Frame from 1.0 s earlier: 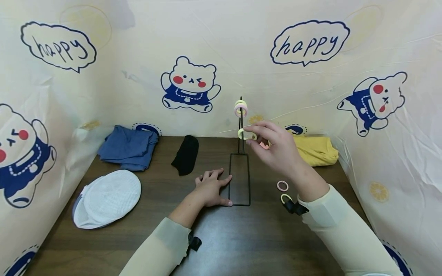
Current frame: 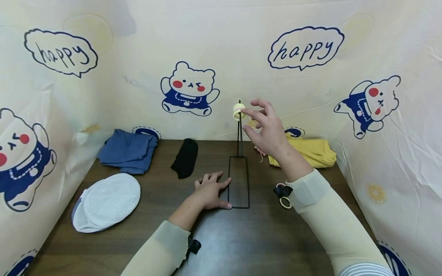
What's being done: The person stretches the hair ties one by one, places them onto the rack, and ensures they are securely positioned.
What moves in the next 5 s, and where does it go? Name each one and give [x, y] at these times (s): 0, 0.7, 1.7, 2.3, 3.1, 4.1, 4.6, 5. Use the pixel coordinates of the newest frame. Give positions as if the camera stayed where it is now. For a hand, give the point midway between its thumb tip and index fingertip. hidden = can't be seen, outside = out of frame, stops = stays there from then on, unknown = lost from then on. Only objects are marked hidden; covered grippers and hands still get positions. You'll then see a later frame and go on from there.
pink hair tie: [281, 188] [281, 188] [281, 188] [281, 188] [280, 186] [271, 177] [263, 164] [258, 161]
right hand: [235, 118] [253, 145] [271, 174] [276, 184] [274, 185] [266, 177] [259, 166] [254, 163]

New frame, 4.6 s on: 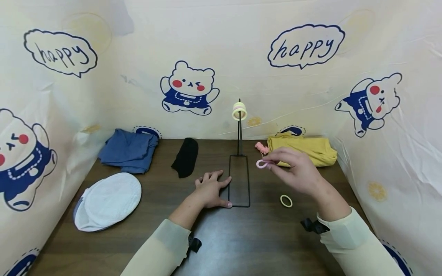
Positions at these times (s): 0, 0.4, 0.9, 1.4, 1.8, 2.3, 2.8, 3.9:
pink hair tie: [262, 164] [258, 160] [248, 154] [243, 147] [242, 136] [242, 122] [241, 117] [239, 117]
right hand: [259, 165] [253, 162] [244, 155] [239, 149] [238, 138] [237, 125] [237, 119] [252, 147]

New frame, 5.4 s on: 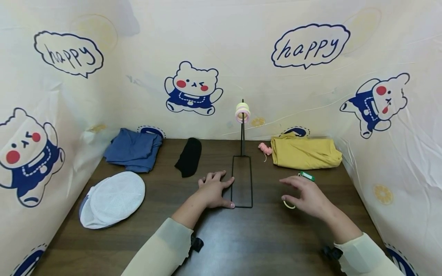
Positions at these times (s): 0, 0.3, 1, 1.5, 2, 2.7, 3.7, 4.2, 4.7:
pale yellow hair tie: [289, 202] [289, 202] [286, 199] [285, 197] [278, 189] [265, 173] [246, 154] [245, 135] [243, 122]
right hand: [274, 190] [279, 195] [283, 200] [282, 199] [275, 190] [265, 176] [246, 157] [243, 139] [241, 125]

